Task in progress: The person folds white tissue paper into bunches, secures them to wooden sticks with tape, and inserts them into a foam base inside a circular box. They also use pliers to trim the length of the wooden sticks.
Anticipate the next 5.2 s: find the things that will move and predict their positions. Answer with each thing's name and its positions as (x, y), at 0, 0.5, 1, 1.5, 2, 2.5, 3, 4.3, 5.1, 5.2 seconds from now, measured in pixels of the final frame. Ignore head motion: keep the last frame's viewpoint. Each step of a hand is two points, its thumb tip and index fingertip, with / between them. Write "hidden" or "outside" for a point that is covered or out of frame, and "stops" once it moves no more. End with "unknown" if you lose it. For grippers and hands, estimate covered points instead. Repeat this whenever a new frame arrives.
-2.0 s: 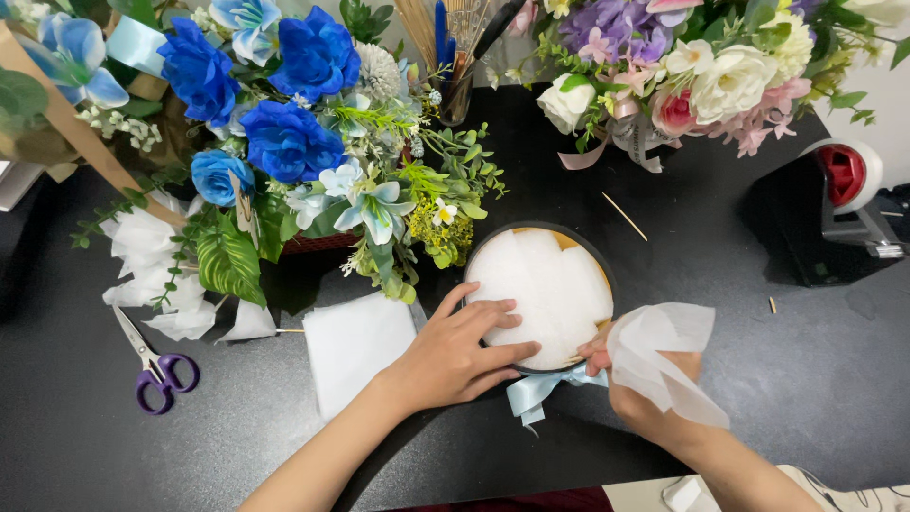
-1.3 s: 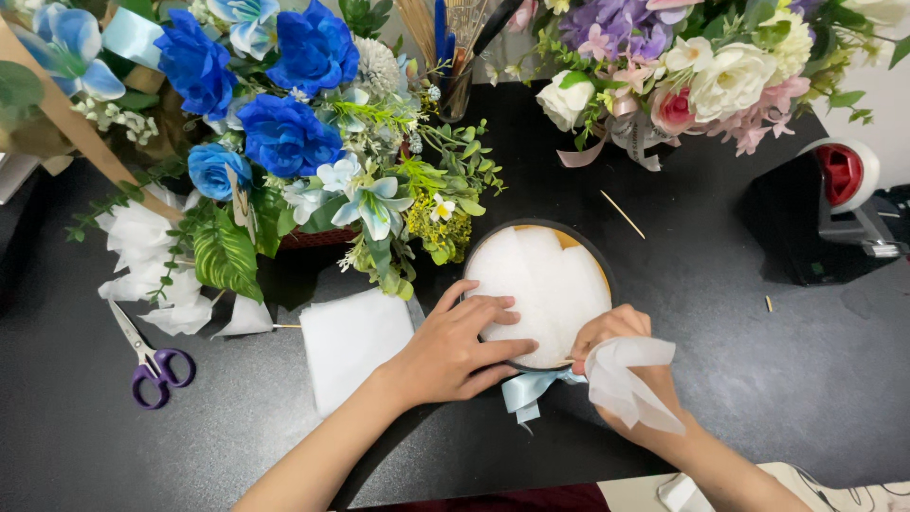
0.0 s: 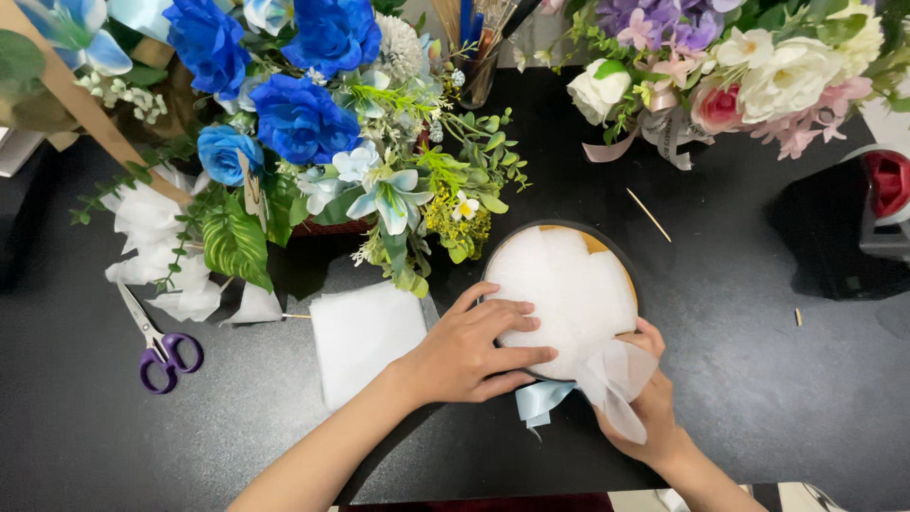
white tissue bunch on a wooden stick: (614, 378) (616, 369) (614, 371) (607, 369) (604, 381) (617, 366) (629, 361) (450, 461) (386, 441) (339, 444)
round black box with white foam and blue bow: (559, 306) (558, 304) (559, 305) (558, 303) (559, 305) (559, 305) (560, 306) (564, 324) (630, 250) (633, 248)
left hand: (533, 373)/(550, 356) (533, 373)/(550, 356) (532, 373)/(549, 357) (533, 373)/(550, 356) (534, 374)/(550, 358) (531, 373)/(549, 356) (536, 373)/(551, 359) (465, 374)/(466, 345) (414, 356)/(424, 340) (410, 356)/(412, 352)
right hand: (597, 379)/(604, 383) (605, 371)/(611, 371) (607, 379)/(610, 391) (622, 399)/(598, 370) (618, 409)/(599, 379) (580, 379)/(601, 380) (591, 366)/(597, 368) (519, 404)/(534, 390) (583, 202)/(596, 171) (546, 119)/(556, 93)

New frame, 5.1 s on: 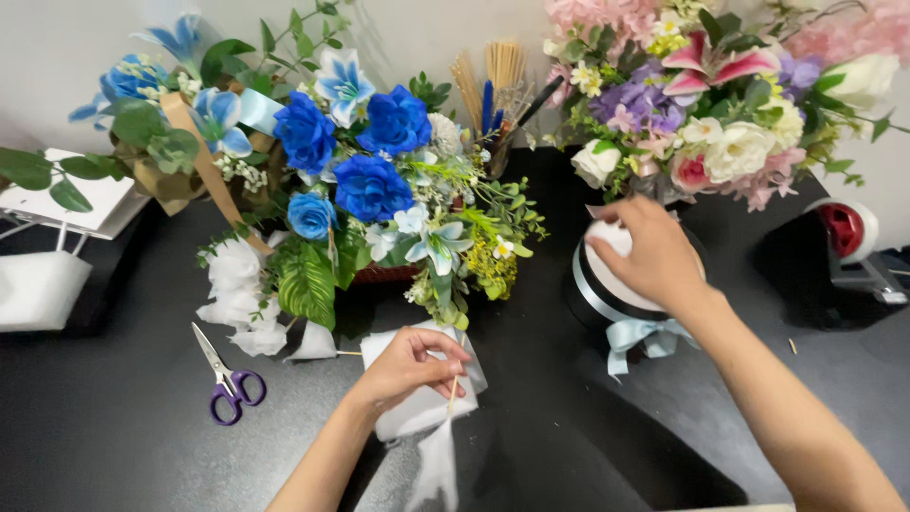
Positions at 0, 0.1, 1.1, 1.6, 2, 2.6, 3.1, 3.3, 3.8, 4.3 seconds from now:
white tissue bunch on a wooden stick: (439, 448) (398, 452) (393, 451) (452, 472) (487, 450) (488, 437) (494, 442) stops
blue-handled cutting pliers: (491, 111) (491, 111) (571, 29) (601, 356) (582, 386) (548, 374) (545, 380) stops
left hand: (461, 371)/(467, 359) (457, 373)/(458, 370) (446, 373)/(460, 359) (487, 394)/(503, 355) (502, 374)/(514, 340) (500, 362)/(514, 327) (506, 368)/(521, 333) stops
right hand: (593, 241)/(600, 217) (558, 181)/(565, 163) (614, 30)/(624, 36) (645, 381)/(631, 404) (592, 441)/(586, 393) (562, 409)/(540, 388) (555, 412)/(532, 382) (555, 410)/(532, 383) (548, 408)/(531, 386) (547, 407)/(532, 390)

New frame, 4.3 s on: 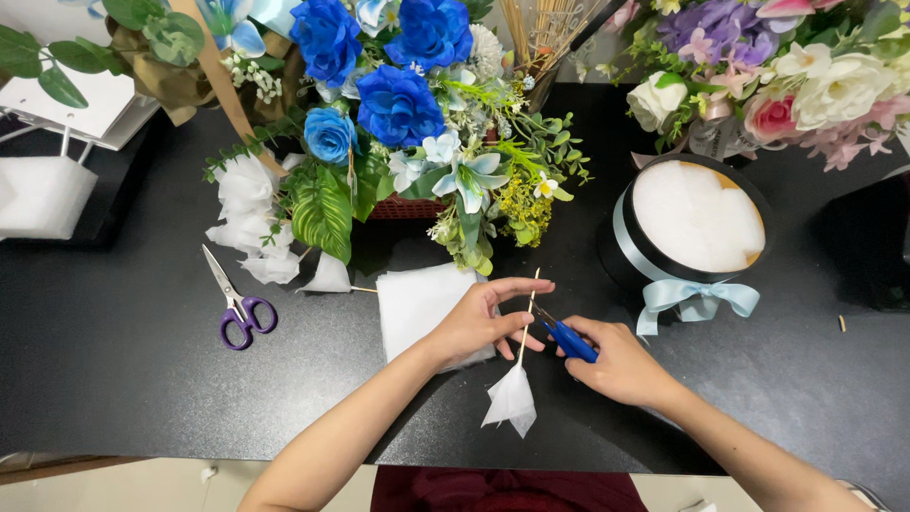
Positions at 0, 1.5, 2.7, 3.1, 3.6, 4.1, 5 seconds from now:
white tissue bunch on a wooden stick: (512, 393) (512, 389) (494, 283) (520, 314) (576, 341) (652, 310) (541, 249)
blue-handled cutting pliers: (567, 336) (553, 331) (581, 321) (682, 351) stops
short wooden stick offcut: hidden hidden hidden (551, 287) (585, 299) (575, 297) (555, 295)
left hand: (532, 317)/(550, 282) (525, 315)/(541, 282) (520, 306)/(536, 291) (541, 317)/(553, 303) (562, 338)/(570, 331) (586, 298)/(600, 271) (502, 261)/(521, 267)
right hand: (568, 362)/(553, 343) (558, 355)/(555, 353) (569, 344)/(600, 307) (555, 336)/(556, 297) (568, 333)/(573, 310) (629, 303)/(642, 295) (547, 311)/(552, 264)

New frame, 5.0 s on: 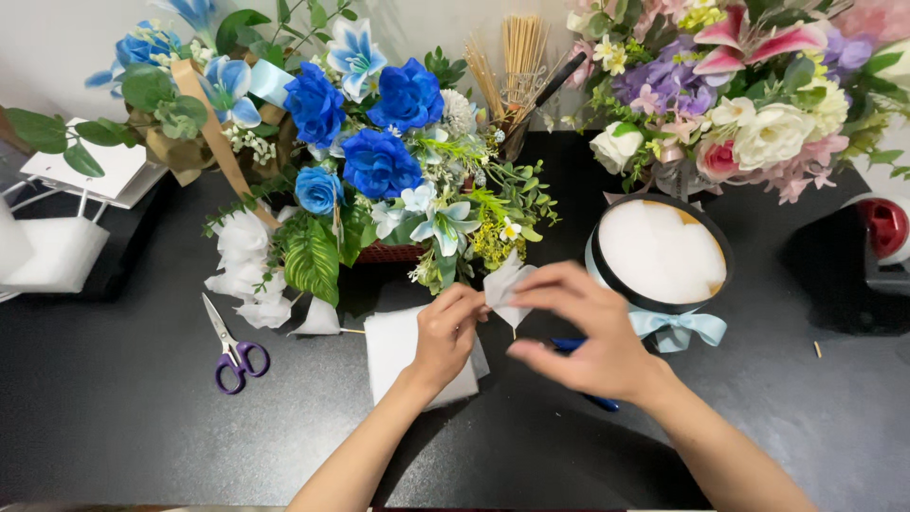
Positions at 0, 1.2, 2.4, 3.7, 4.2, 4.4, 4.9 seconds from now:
white tissue bunch on a wooden stick: (506, 289) (485, 307) (508, 334) (509, 323) (515, 317) (502, 298) (487, 300)
left hand: (476, 300)/(493, 305) (472, 305)/(486, 318) (500, 325)/(501, 342) (501, 322)/(509, 310) (501, 320)/(501, 320) (489, 304)/(480, 306) (479, 302)/(468, 305)
right hand: (507, 346)/(509, 302) (502, 340)/(511, 339) (551, 351)/(496, 312) (521, 326)/(525, 329) (522, 289)/(526, 272) (512, 351)/(522, 347) (550, 338)/(544, 347)

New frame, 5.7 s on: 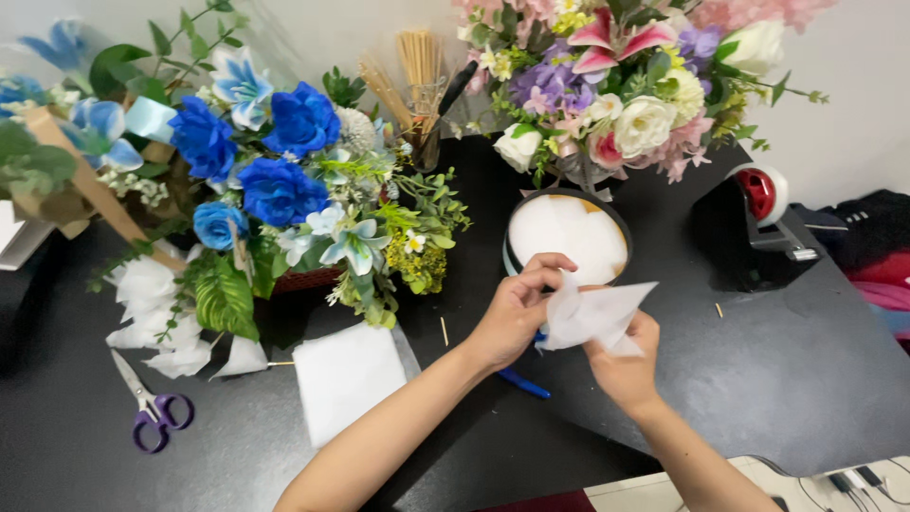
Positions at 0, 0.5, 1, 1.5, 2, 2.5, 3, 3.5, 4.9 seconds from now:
white tissue bunch on a wooden stick: (590, 316) (640, 266) (611, 277) (601, 285) (598, 285) (598, 292) (594, 285) (597, 291) (587, 291)
left hand: (573, 299)/(570, 299) (557, 311)/(555, 285) (558, 298)/(557, 287) (557, 287)/(555, 286) stops
right hand: (565, 321)/(579, 318) (593, 268)/(604, 281) (595, 279)/(603, 288) (584, 300)/(589, 283) (584, 289)/(596, 295) (577, 299)/(594, 290) (582, 291)/(596, 282) (584, 292)/(599, 298) (582, 294)/(592, 294)

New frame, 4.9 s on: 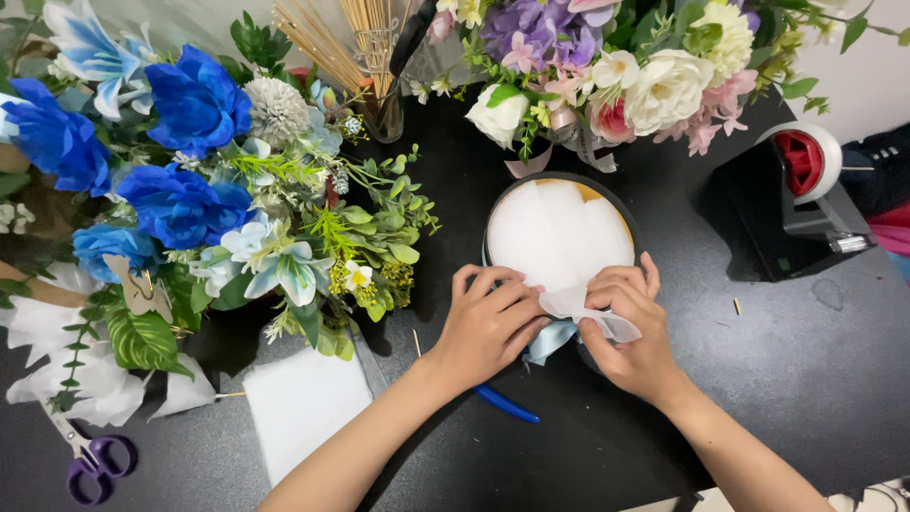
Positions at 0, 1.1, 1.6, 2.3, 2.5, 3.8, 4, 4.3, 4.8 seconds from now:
white tissue bunch on a wooden stick: (583, 313) (586, 310) (585, 317) (584, 318) (584, 303) (595, 316) (592, 326) (592, 331) (559, 344)
round black box with white foam and blue bow: (560, 246) (566, 250) (566, 250) (566, 250) (566, 250) (566, 250) (582, 261) (581, 271) (555, 291)
left hand: (548, 315)/(541, 315) (580, 320)/(554, 314) (551, 329)/(556, 306) (573, 320)/(546, 339) (579, 324)/(550, 340) (569, 312)/(548, 323) (568, 317)/(545, 323) (582, 332)/(538, 345) (509, 315)/(485, 331)
right hand: (577, 317)/(589, 318) (605, 318)/(609, 321) (631, 308)/(610, 307) (582, 340)/(594, 315) (602, 304)/(605, 310) (609, 295)/(631, 273) (600, 316)/(618, 277) (590, 303)/(620, 279) (619, 371)/(609, 342)

